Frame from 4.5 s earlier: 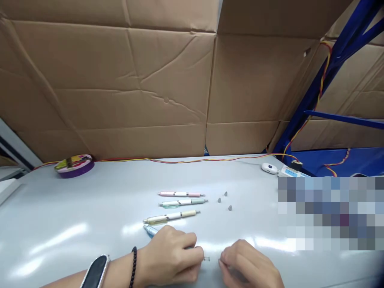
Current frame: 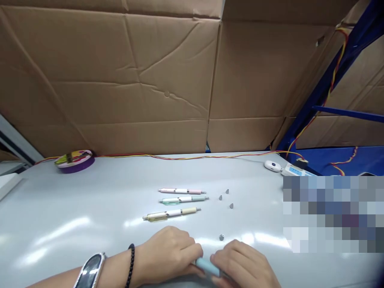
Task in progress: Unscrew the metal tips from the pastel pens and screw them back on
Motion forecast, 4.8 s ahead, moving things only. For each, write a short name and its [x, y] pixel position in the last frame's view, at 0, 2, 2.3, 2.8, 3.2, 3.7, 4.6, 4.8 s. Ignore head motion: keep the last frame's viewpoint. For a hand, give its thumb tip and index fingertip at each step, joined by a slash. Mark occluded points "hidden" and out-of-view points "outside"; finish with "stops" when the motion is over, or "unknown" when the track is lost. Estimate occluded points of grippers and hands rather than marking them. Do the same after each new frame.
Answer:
blue and white pen: [204, 265] [177, 217] [177, 217] [185, 227] [185, 245] [184, 246] [186, 255] [185, 251]
metal pen tip: [221, 237] [221, 237] [221, 237] [227, 229] [230, 243] [219, 244] [218, 250] [217, 251]

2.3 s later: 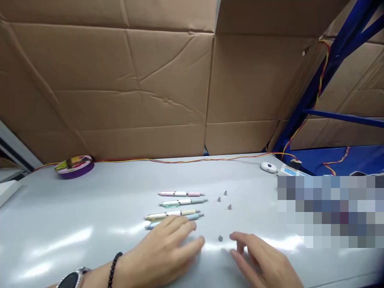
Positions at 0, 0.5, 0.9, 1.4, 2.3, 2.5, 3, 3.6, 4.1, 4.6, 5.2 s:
blue and white pen: [179, 220] [185, 230] [185, 247] [184, 248] [186, 255] [185, 251] [185, 252] [188, 259] [188, 254] [187, 254] [188, 262]
metal pen tip: [220, 238] [225, 230] [227, 242] [217, 243] [216, 249] [216, 250] [217, 247] [220, 261] [218, 257] [219, 255] [219, 267]
left hand: [189, 250]/[201, 247] [179, 227]/[178, 232] [179, 240]/[177, 247] [180, 246]/[175, 253] [183, 254]/[174, 263] [183, 251]/[175, 260] [183, 252]/[174, 262] [185, 260]/[176, 269] [182, 255]/[176, 265] [183, 254]/[177, 264] [184, 261]/[177, 267]

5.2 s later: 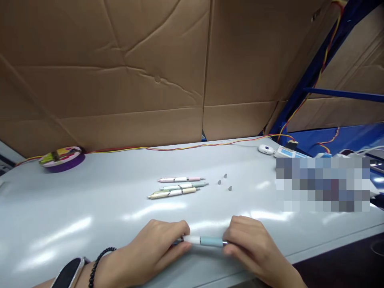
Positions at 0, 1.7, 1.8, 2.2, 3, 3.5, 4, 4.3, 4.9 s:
blue and white pen: [194, 240] hidden [277, 190] [243, 181] [246, 184] stops
yellow and white pen: [175, 193] [175, 193] [175, 193] [178, 191] [181, 212] [189, 225] [191, 229] [191, 230] [189, 232]
metal pen tip: [226, 242] hidden hidden hidden hidden [263, 204] stops
metal pen tip: [225, 176] [225, 176] [225, 176] [225, 176] [236, 194] [226, 222] [220, 226] [221, 227] [218, 229]
left hand: [191, 239]/[184, 246] [181, 235]/[193, 212] [176, 226]/[189, 202] [169, 204]/[180, 200] [174, 211]/[176, 220] [183, 224]/[183, 231] [184, 228]/[183, 239] [185, 229]/[181, 246] [189, 222]/[177, 243]

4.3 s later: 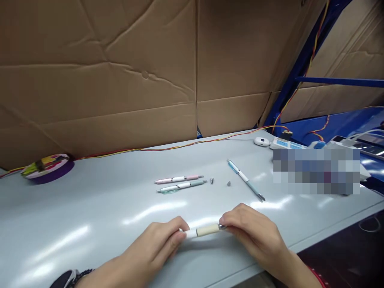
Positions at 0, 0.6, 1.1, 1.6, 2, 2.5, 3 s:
metal pen tip: [222, 226] [219, 229] [220, 231] [221, 233] [222, 231] [222, 230] [221, 235]
left hand: [184, 232]/[181, 250] [188, 225]/[177, 248] stops
right hand: [229, 224]/[220, 227] [227, 229]/[218, 231] [221, 234]/[217, 231] [219, 240]/[220, 238] [216, 238]/[209, 222] [219, 235]/[211, 218] [220, 239]/[218, 234]

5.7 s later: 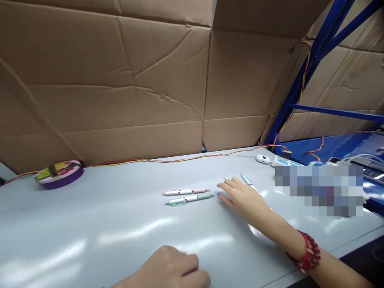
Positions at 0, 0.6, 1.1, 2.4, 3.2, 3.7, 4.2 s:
yellow and white pen: [229, 180] [244, 196] stops
green and white pen: [190, 199] [189, 206] [202, 227] [211, 232] [209, 232] [212, 237] [213, 238]
metal pen tip: [218, 194] [246, 220] [249, 221] [249, 228] [249, 227] [249, 237] hidden
right hand: [224, 195]/[222, 195] [245, 221]/[237, 219] [248, 223]/[247, 224] [250, 231]/[245, 228] [252, 240]/[247, 222] [250, 238]/[245, 242] [250, 238]/[247, 245]

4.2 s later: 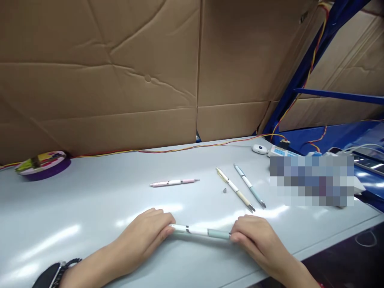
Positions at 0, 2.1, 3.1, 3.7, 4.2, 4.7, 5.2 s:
green and white pen: [197, 230] [193, 266] [199, 264] [204, 248] [238, 177] [237, 183] [232, 185]
metal pen tip: hidden hidden hidden [241, 238] [259, 193] [261, 203] [261, 203]
left hand: [172, 225]/[167, 238] outside/[150, 284] [182, 271]/[164, 279] [181, 263]/[173, 255] [163, 204]/[169, 205] [160, 197]/[165, 199] [161, 199]/[166, 200]
right hand: [232, 233]/[231, 238] [226, 250]/[222, 249] [237, 248]/[239, 258] [242, 241]/[236, 234] [256, 192]/[252, 188] [253, 198]/[247, 195] [255, 202]/[248, 201]

